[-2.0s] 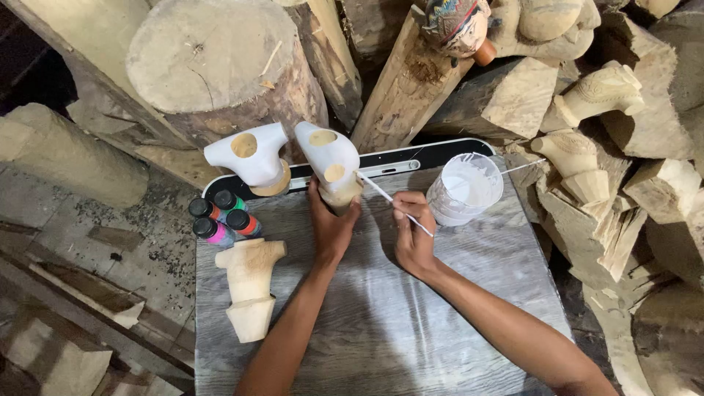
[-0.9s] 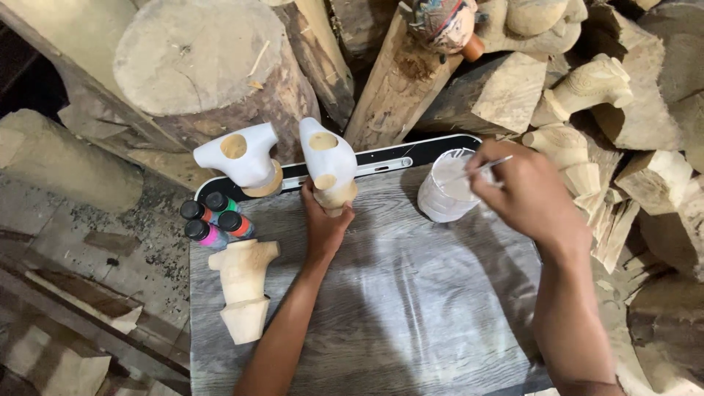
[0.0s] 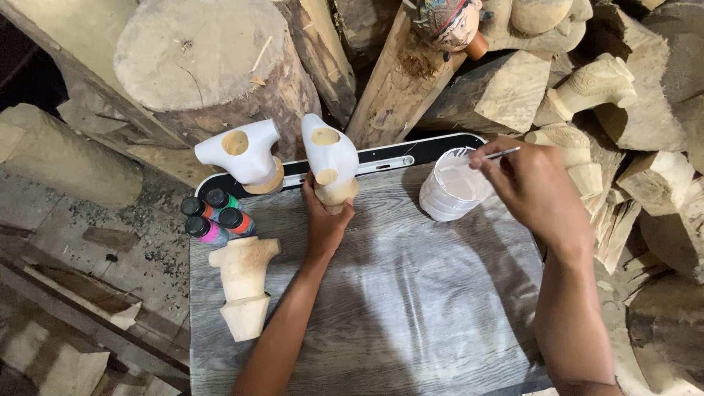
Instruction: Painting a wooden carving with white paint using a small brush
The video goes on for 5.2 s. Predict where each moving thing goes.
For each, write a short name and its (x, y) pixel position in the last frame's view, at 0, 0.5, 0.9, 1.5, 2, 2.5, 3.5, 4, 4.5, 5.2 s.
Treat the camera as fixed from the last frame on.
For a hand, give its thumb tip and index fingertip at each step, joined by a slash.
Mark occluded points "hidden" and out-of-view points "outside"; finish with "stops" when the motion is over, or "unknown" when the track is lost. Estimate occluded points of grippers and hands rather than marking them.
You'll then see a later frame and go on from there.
small white paintbrush: (492, 156) (463, 172) (468, 167) (497, 148) (488, 139) (494, 137) (384, 204) (376, 207) stops
right hand: (478, 160)/(472, 160) (450, 186)/(445, 183) (450, 181)/(461, 183) (488, 156)/(482, 153) (474, 143)/(475, 146) (479, 137)/(477, 148) (393, 209)/(388, 206) (378, 212)/(376, 207) (380, 208)/(376, 205) (379, 217)/(374, 213)

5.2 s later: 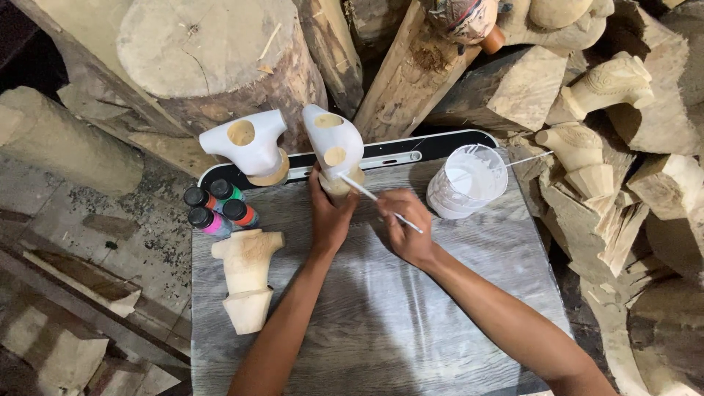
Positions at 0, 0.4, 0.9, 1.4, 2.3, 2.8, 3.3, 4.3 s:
small white paintbrush: (381, 202) (400, 192) (389, 199) (394, 198) (377, 207) (393, 197) (399, 188) (399, 188)
right hand: (386, 213)/(381, 210) (403, 197)/(400, 195) (393, 209)/(389, 206) (396, 199)/(393, 201) (378, 213)/(377, 213) (393, 200)/(392, 201) (397, 194)/(395, 194) (399, 192)/(396, 191)

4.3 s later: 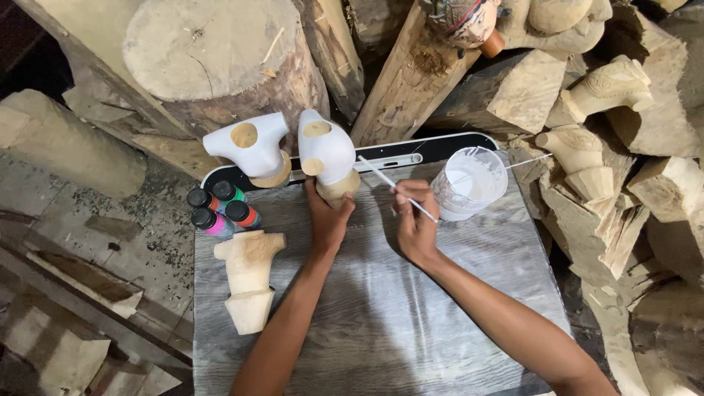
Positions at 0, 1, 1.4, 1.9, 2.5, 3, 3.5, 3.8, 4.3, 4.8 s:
small white paintbrush: (399, 189) (401, 195) (396, 204) (404, 194) (385, 206) (372, 217) (404, 193) (376, 212) (389, 206) (386, 206)
left hand: (352, 193)/(322, 168) (364, 190)/(320, 169) (364, 191)/(321, 167) (367, 187)/(322, 166) stops
right hand: (400, 193)/(397, 192) (405, 199)/(403, 197) (396, 208)/(395, 207) (408, 200)/(405, 199) (388, 209)/(385, 210) (372, 223)/(369, 221) (407, 199)/(404, 198) (376, 220)/(374, 218) (389, 209)/(387, 209) (388, 208)/(387, 209)

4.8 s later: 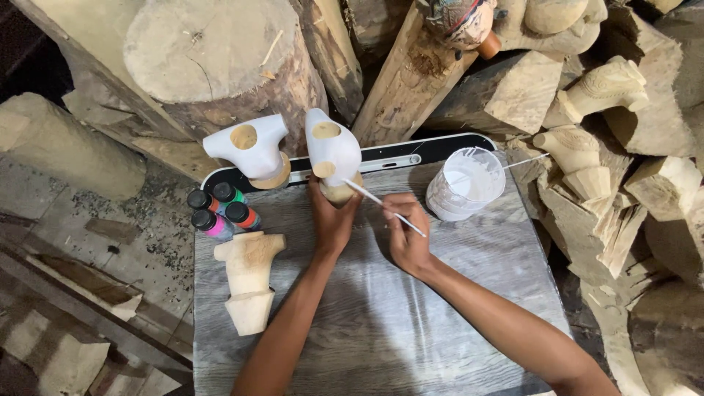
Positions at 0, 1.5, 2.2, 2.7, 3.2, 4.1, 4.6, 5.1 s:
small white paintbrush: (385, 207) (400, 198) (400, 194) (391, 204) (383, 207) (388, 205) (402, 196) (403, 192)
left hand: (368, 186)/(320, 164) (366, 186)/(324, 167) (365, 188)/(320, 167) (366, 185)/(324, 164) (349, 191)/(309, 169) (341, 190)/(306, 166) (346, 191)/(317, 163) (341, 192)/(313, 165)
right hand: (388, 209)/(386, 209) (401, 198)/(397, 198) (401, 200)/(398, 198) (392, 206)/(390, 208) (385, 210)/(385, 210) (389, 206)/(388, 205) (405, 201)/(401, 199) (405, 198)/(402, 196)

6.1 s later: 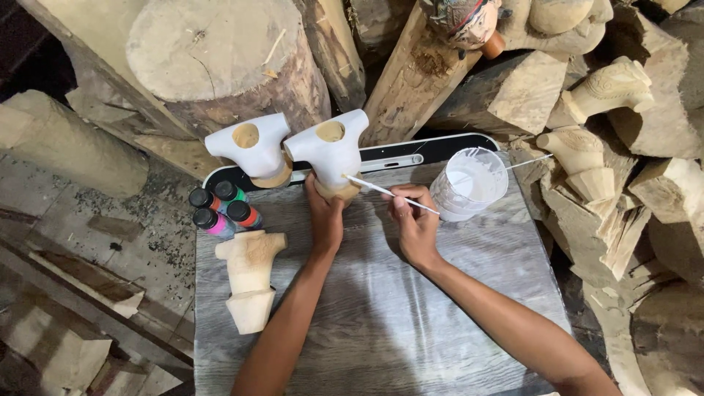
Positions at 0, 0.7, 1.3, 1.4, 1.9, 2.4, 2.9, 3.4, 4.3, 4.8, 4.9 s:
small white paintbrush: (392, 195) (403, 193) (392, 212) (406, 207) (506, 164) (474, 175) (498, 143) (503, 140) (436, 186) (385, 208) (385, 207)
left hand: (341, 192)/(317, 163) (339, 197)/(316, 167) (339, 196)/(315, 166) (339, 194)/(315, 164) (338, 194)/(316, 167) (337, 196)/(316, 167) (337, 196)/(316, 165) (362, 191)/(325, 168) stops
right hand: (398, 197)/(395, 194) (409, 199)/(406, 198) (393, 216)/(391, 214) (407, 213)/(405, 212) (489, 167)/(483, 168) (464, 185)/(454, 180) (483, 145)/(486, 162) (480, 143)/(483, 151) (427, 190)/(438, 189) (382, 211)/(385, 209) (383, 211)/(382, 210)

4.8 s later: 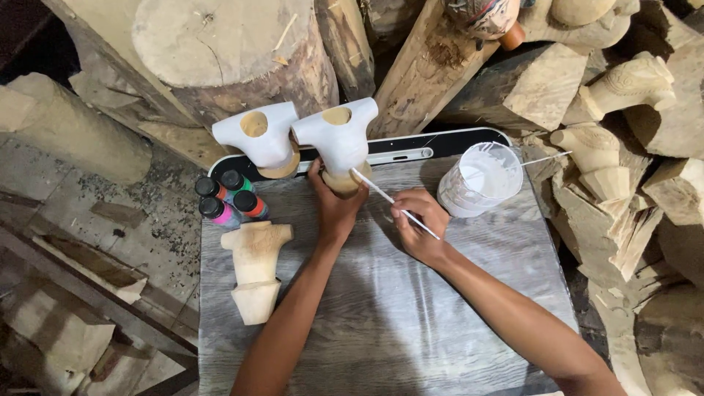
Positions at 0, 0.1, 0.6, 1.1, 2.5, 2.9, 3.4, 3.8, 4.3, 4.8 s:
small white paintbrush: (396, 204) (396, 203) (396, 202) (405, 197) (405, 196) (411, 184) (409, 190) (397, 205) (404, 200) (412, 182)
right hand: (393, 207)/(396, 205) (394, 207)/(393, 206) (394, 206)/(397, 208) (403, 198)/(406, 197) (402, 199)/(403, 199) (408, 187)/(411, 187) (406, 191)/(407, 193) (393, 208)/(395, 209) (400, 203)/(401, 201) (411, 183)/(412, 183)

